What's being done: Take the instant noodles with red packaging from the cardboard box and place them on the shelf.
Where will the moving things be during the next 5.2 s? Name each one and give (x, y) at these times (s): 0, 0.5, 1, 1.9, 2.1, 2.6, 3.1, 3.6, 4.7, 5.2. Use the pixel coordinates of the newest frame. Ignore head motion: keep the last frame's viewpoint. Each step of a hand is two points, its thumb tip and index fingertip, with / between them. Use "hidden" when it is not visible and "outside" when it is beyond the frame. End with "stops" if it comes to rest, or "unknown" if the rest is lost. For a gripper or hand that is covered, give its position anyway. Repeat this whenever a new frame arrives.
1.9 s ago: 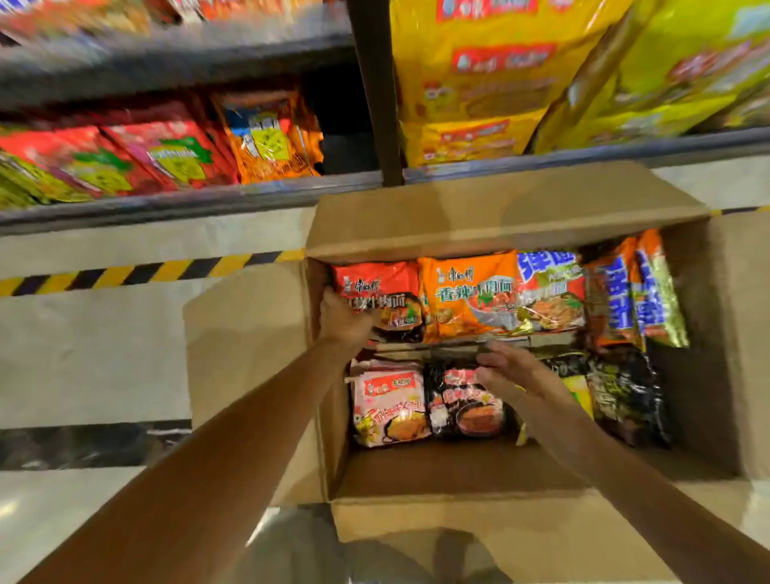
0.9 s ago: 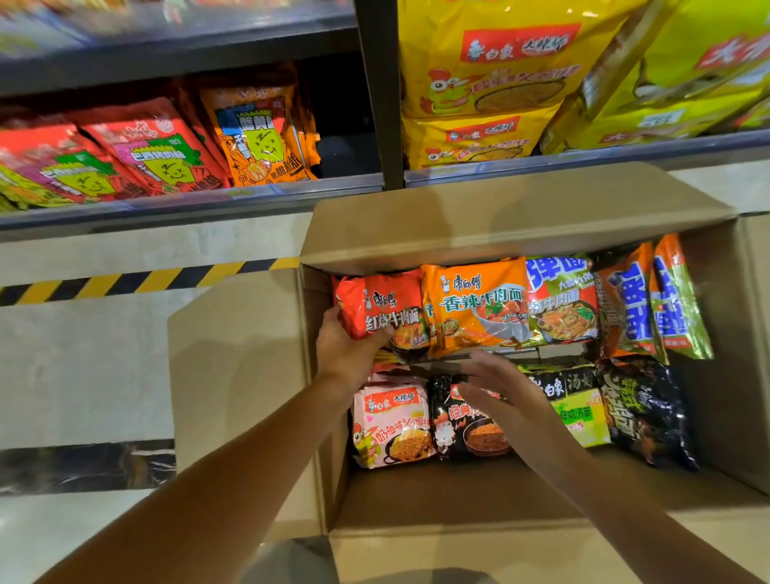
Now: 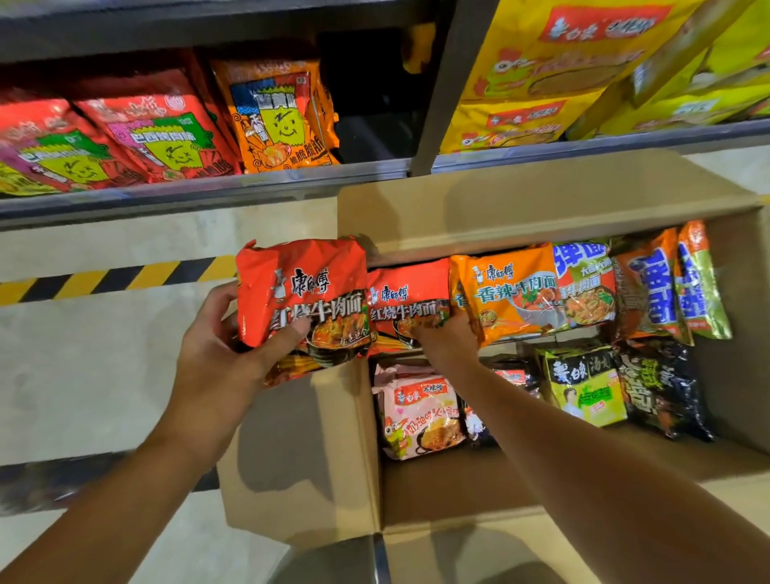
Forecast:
red instant noodle packet: (303, 307) (256, 324) hidden hidden hidden hidden hidden hidden hidden hidden
red instant noodle packet: (409, 306) (396, 312) (580, 289) hidden hidden hidden hidden hidden hidden hidden
left hand: (303, 324)/(275, 286) (258, 343)/(224, 306) unknown
right hand: (411, 329)/(444, 317) (401, 320)/(421, 316) (618, 317)/(605, 257) unknown

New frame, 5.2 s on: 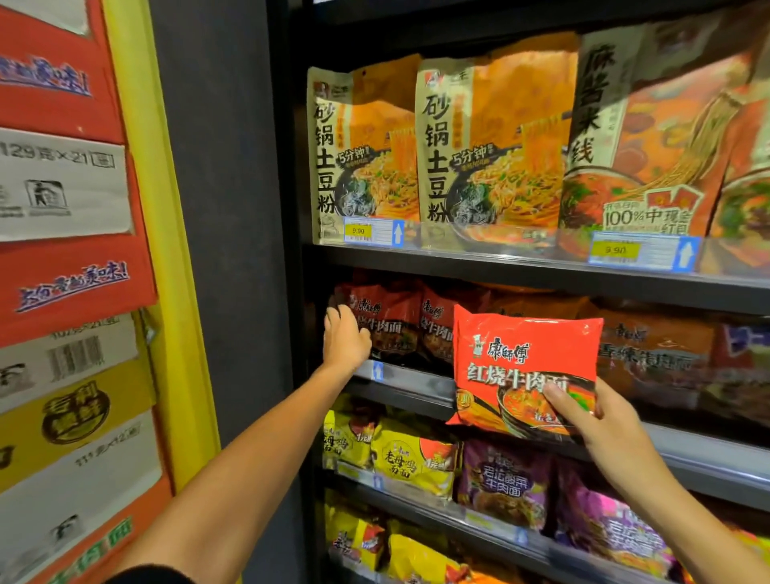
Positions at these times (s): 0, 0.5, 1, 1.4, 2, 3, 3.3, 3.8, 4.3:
red instant noodle packet: (526, 374) (486, 335) (440, 331) (435, 334) (441, 339) hidden hidden hidden hidden
left hand: (363, 330)/(342, 316) (392, 372)/(379, 332) (379, 421)/(388, 381) (378, 428)/(386, 388) (569, 581)/(575, 534) unknown
right hand: (551, 388)/(543, 368) (500, 339)/(504, 340) (446, 344)/(471, 365) (438, 347)/(491, 372) (661, 554)/(674, 516) unknown

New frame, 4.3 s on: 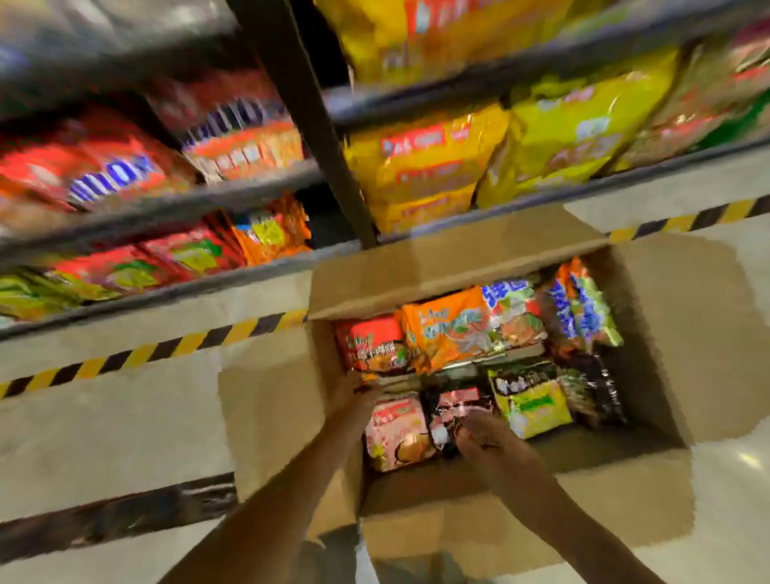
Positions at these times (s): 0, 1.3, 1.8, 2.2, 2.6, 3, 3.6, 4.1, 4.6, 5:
red instant noodle packet: (373, 344) (384, 349) (313, 337) (271, 326) (265, 326) (259, 329) (155, 332) hidden hidden hidden
red instant noodle packet: hidden (358, 333) (358, 333) (343, 336) (340, 336) (326, 340) (198, 373) hidden hidden hidden
left hand: (388, 397)/(374, 380) (388, 357)/(372, 355) (299, 347)/(301, 328) (253, 339)/(259, 321) (247, 339)/(254, 323) (240, 340)/(246, 327) (120, 348)/(128, 317) unknown
right hand: (458, 438)/(458, 414) (413, 413)/(416, 390) (396, 395)/(401, 384) (373, 348)/(394, 361) (379, 347)/(391, 366) (362, 342)/(386, 345) (370, 372)/(399, 358) unknown

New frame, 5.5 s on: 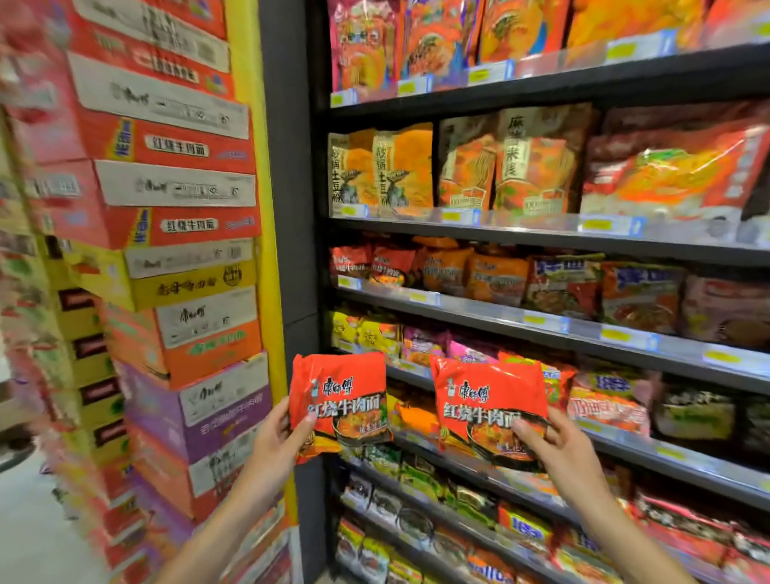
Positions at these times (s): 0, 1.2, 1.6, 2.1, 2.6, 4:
red instant noodle packet: (340, 403) (333, 260) (347, 246) (353, 255) (347, 250) (341, 251)
red instant noodle packet: (490, 409) (400, 271) (396, 268) (390, 260) (389, 254) (377, 256)
left hand: (315, 413)/(314, 394) (323, 271)/(325, 265) (342, 254)/(344, 247) (349, 261)/(332, 241) (368, 278)/(365, 260) (367, 274)/(358, 262)
right hand: (514, 422)/(526, 401) (417, 281)/(420, 274) (415, 281)/(421, 272) (410, 274)/(415, 266) (404, 262)/(409, 261) (380, 276)/(383, 265)

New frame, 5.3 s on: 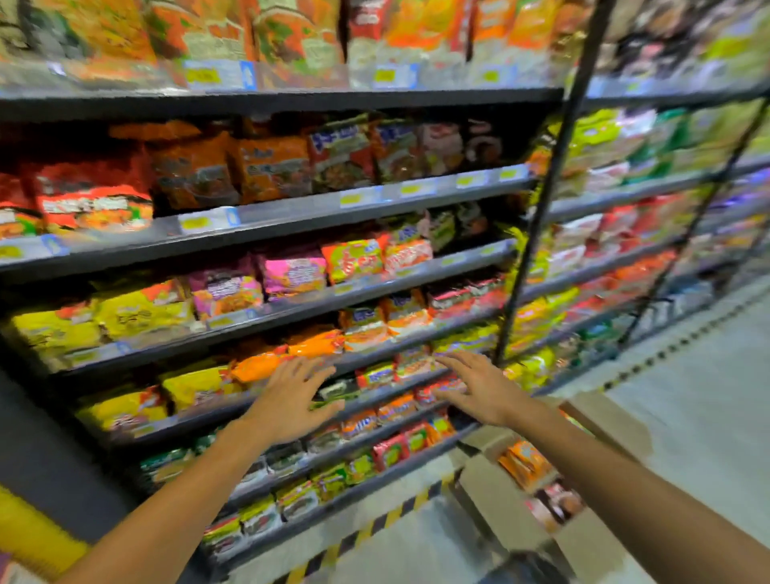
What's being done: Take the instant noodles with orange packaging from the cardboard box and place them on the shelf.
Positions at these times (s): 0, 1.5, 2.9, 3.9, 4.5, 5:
orange instant noodle packet: (527, 461) (527, 461) (527, 464) (505, 474) (502, 466) (498, 406)
orange instant noodle packet: hidden hidden hidden (529, 458) (541, 450) (561, 387)
left hand: (342, 398)/(334, 369) (596, 379)/(576, 375) (538, 455)/(531, 461) (516, 459)/(507, 461) (512, 454)/(506, 454) (512, 393)/(505, 394)
right hand: (435, 387)/(439, 362) (676, 378)/(669, 371) (584, 463)/(577, 456) (535, 458)/(540, 458) (544, 452)/(552, 449) (574, 388)/(582, 392)

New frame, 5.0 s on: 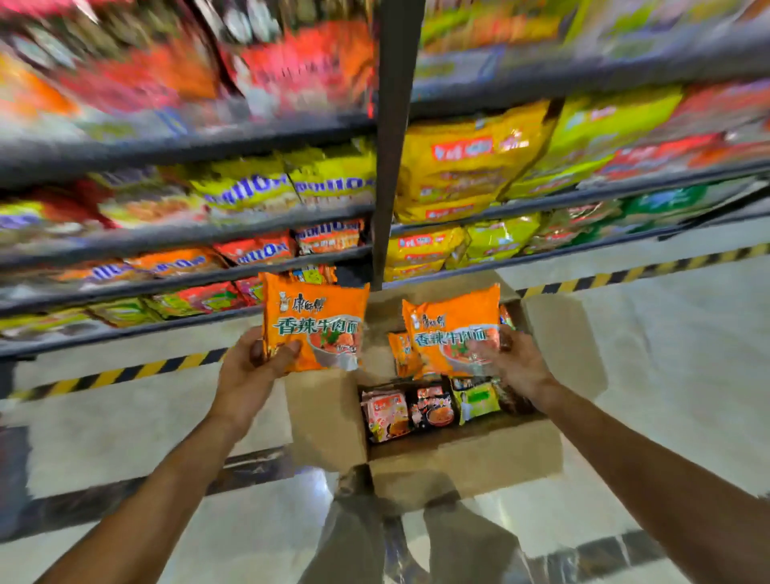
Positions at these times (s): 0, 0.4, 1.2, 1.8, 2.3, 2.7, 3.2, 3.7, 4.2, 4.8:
orange instant noodle packet: (314, 325) (142, 332) hidden hidden hidden hidden hidden hidden hidden hidden
orange instant noodle packet: (454, 334) (495, 331) hidden hidden hidden hidden hidden hidden hidden hidden
left hand: (295, 346)/(289, 336) (102, 379)/(115, 336) unknown
right hand: (472, 350)/(487, 358) (541, 373)/(542, 361) unknown

